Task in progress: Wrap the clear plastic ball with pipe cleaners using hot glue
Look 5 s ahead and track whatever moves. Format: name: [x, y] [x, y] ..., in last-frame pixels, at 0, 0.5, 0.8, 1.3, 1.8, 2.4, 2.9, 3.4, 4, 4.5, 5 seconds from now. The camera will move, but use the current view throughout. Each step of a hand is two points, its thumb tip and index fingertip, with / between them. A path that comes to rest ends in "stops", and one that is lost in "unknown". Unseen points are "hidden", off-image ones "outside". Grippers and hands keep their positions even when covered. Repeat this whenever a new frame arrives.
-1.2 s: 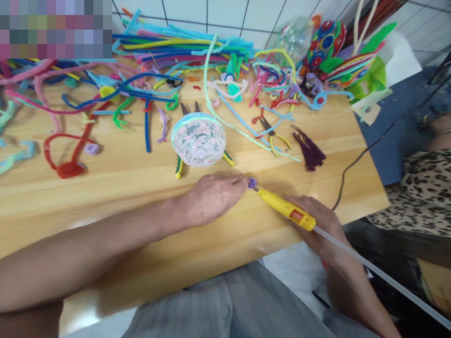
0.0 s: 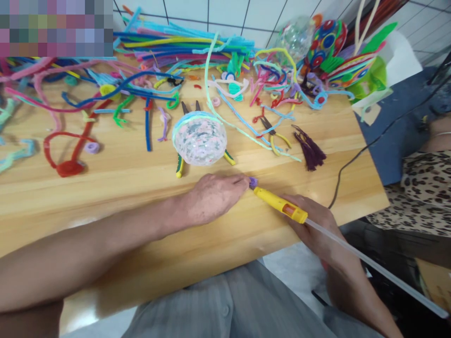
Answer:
yellow hot glue gun: [282, 205] [285, 199] [286, 198] [286, 197] [287, 195] [287, 193] [287, 192] [291, 193] [369, 157] [360, 165] [378, 166]
small purple pipe cleaner coil: [253, 182] [253, 181] [253, 182] [253, 182] [254, 182] [253, 181] [254, 182] [254, 182] [255, 182] [257, 185] [250, 194]
short dark cord piece: hidden hidden hidden hidden hidden hidden hidden hidden hidden [236, 193] [257, 201]
left hand: [239, 190]/[250, 187] [238, 189]/[250, 185] [238, 190]/[249, 186] [239, 189]/[251, 185] [236, 190]/[250, 184] [235, 190]/[250, 184] [235, 190]/[251, 184] [239, 192]/[249, 187] [239, 192]/[252, 185] [249, 191]/[252, 197] [268, 204]/[267, 199]
right hand: [285, 210]/[276, 198] [283, 207]/[278, 201] [283, 207]/[278, 204] [283, 206]/[281, 208] [283, 205]/[284, 211] [282, 203]/[286, 212] [282, 202]/[286, 212] [285, 205]/[282, 206] [349, 165]/[348, 171] [348, 187]/[362, 185] [253, 212]/[256, 197]

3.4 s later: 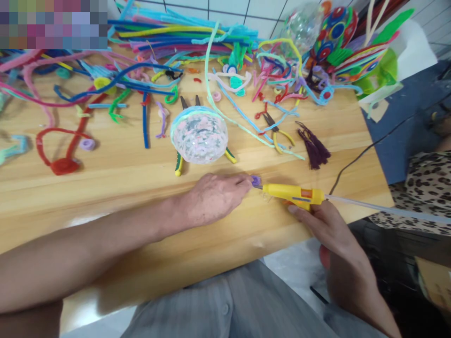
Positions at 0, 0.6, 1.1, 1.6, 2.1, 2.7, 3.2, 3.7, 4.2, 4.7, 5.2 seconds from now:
yellow hot glue gun: [295, 193] [376, 156] [366, 164] [382, 167] stops
small purple pipe cleaner coil: [256, 181] [258, 182] [260, 186] [254, 196] [254, 196] [254, 196] [248, 207] [287, 170] hidden hidden hidden
short dark cord piece: hidden hidden [237, 193] [260, 202] [316, 138] [311, 135] hidden hidden hidden hidden hidden
left hand: [241, 191]/[251, 186] [241, 191]/[254, 185] [251, 191]/[255, 197] [272, 206]/[270, 199] [274, 231]/[272, 226] [263, 271]/[256, 272] [260, 274]/[255, 274] [253, 291]/[244, 285] [249, 275]/[244, 274] [254, 268]/[246, 267] [253, 267]/[241, 268]
right hand: [288, 205]/[285, 205] [354, 164]/[354, 170] [353, 187]/[368, 184] [255, 213]/[258, 197] [324, 151]/[322, 153] [313, 140]/[314, 133] [255, 207]/[244, 199] [294, 168]/[295, 163] outside outside [170, 133]/[178, 123]

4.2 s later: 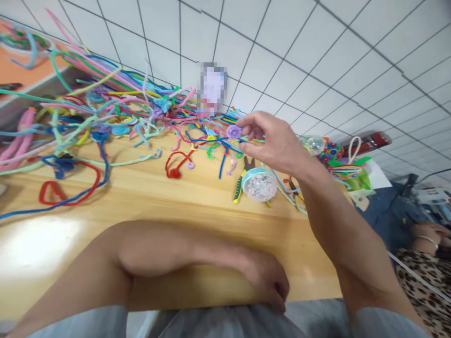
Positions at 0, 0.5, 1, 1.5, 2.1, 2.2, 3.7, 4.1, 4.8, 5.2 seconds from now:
small purple pipe cleaner coil: [234, 132] hidden hidden hidden hidden hidden [185, 150] stops
clear plastic ball partly wrapped in blue: [259, 185] [259, 185] [259, 185] [259, 185] [259, 185] [259, 185] [250, 210] [252, 224] [257, 194] [254, 184]
left hand: [275, 313]/[273, 309] [279, 308]/[273, 304] [280, 305]/[272, 300] [279, 305]/[271, 298] [280, 301]/[271, 297] [281, 302]/[271, 298] [285, 306]/[278, 302] [286, 303]/[277, 298] [255, 207]/[265, 164] [247, 198]/[255, 167]
right hand: [238, 143]/[238, 131] [237, 147]/[233, 142] [235, 174]/[239, 169] [231, 165]/[234, 160] [235, 171]/[235, 165] [236, 174]/[235, 169] [272, 198]/[270, 193] [273, 218]/[259, 196] [264, 206]/[268, 185] [262, 200]/[271, 176]

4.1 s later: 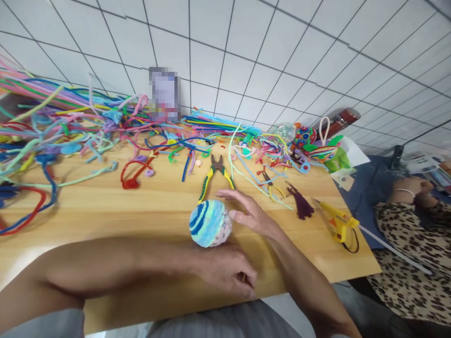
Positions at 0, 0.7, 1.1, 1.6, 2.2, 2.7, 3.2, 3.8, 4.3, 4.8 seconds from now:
clear plastic ball partly wrapped in blue: [211, 223] [219, 191] [221, 181] stops
blue and purple curled pipe cleaners: [302, 162] [302, 162] [302, 162] [302, 162] [307, 160] [311, 159] [311, 157] [317, 155] [330, 148] [327, 151]
left hand: [252, 300]/[243, 296] [205, 206]/[218, 159] [213, 197]/[218, 165] [212, 199]/[214, 163] [210, 193]/[214, 165] stops
right hand: [227, 214]/[216, 193] [226, 203]/[230, 180] [227, 197]/[233, 171] [248, 181]/[252, 166] unknown

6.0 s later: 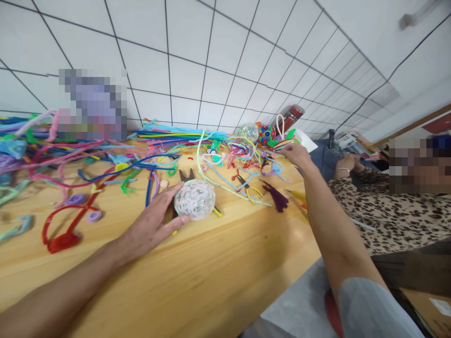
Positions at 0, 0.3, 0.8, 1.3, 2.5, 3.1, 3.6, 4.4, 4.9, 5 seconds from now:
blue and purple curled pipe cleaners: [274, 166] [268, 166] [286, 155] [291, 152] [241, 251] [229, 249] [231, 249] [236, 245] [239, 248] [240, 247]
single dark purple tassel: hidden hidden hidden hidden hidden [210, 268] [208, 278] [219, 273] [226, 253] [238, 223]
left hand: [186, 215]/[185, 184] [186, 215]/[184, 184] [187, 216]/[183, 184] [187, 216]/[185, 183] [230, 242]/[218, 256] [220, 243]/[220, 253] [221, 249]/[226, 250] [219, 248]/[227, 222] [233, 266]/[235, 236] [235, 271]/[237, 249]
right hand: [280, 151]/[280, 154] [267, 174]/[267, 171] [283, 150]/[283, 150] [282, 140]/[281, 140] [230, 237]/[226, 245] [225, 231]/[223, 242] [227, 237]/[226, 249] [230, 261]/[219, 222] [242, 232]/[243, 235] [269, 207]/[270, 207]

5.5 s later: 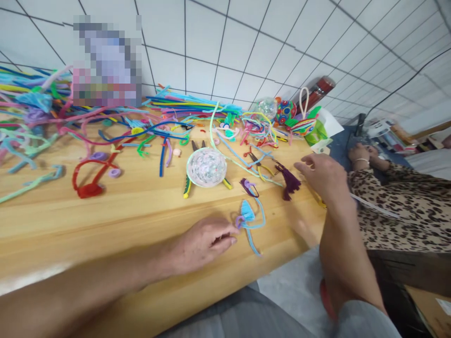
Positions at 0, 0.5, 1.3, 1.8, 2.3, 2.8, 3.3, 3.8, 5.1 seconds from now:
bunch of dark purple tassels: [290, 181] [290, 181] [290, 181] [290, 181] [290, 181] [290, 181] [285, 176] [294, 157] hidden
blue and purple curled pipe cleaners: [247, 215] [248, 216] [242, 247] [247, 246] [246, 251] [248, 250] [250, 250] [251, 245] [250, 252]
left hand: [234, 239]/[240, 243] [238, 244]/[243, 247] [235, 228]/[231, 230] [235, 228]/[228, 243] [237, 229]/[233, 240] [236, 235]/[234, 247] [234, 235]/[232, 246] [233, 229]/[231, 242] [239, 230]/[237, 238]
right hand: [299, 166]/[302, 167] [257, 193]/[256, 199] [234, 220]/[242, 230] [239, 214]/[245, 226] [243, 204]/[253, 221] [299, 158]/[296, 168] [281, 173]/[284, 170] [304, 143]/[304, 145] unknown

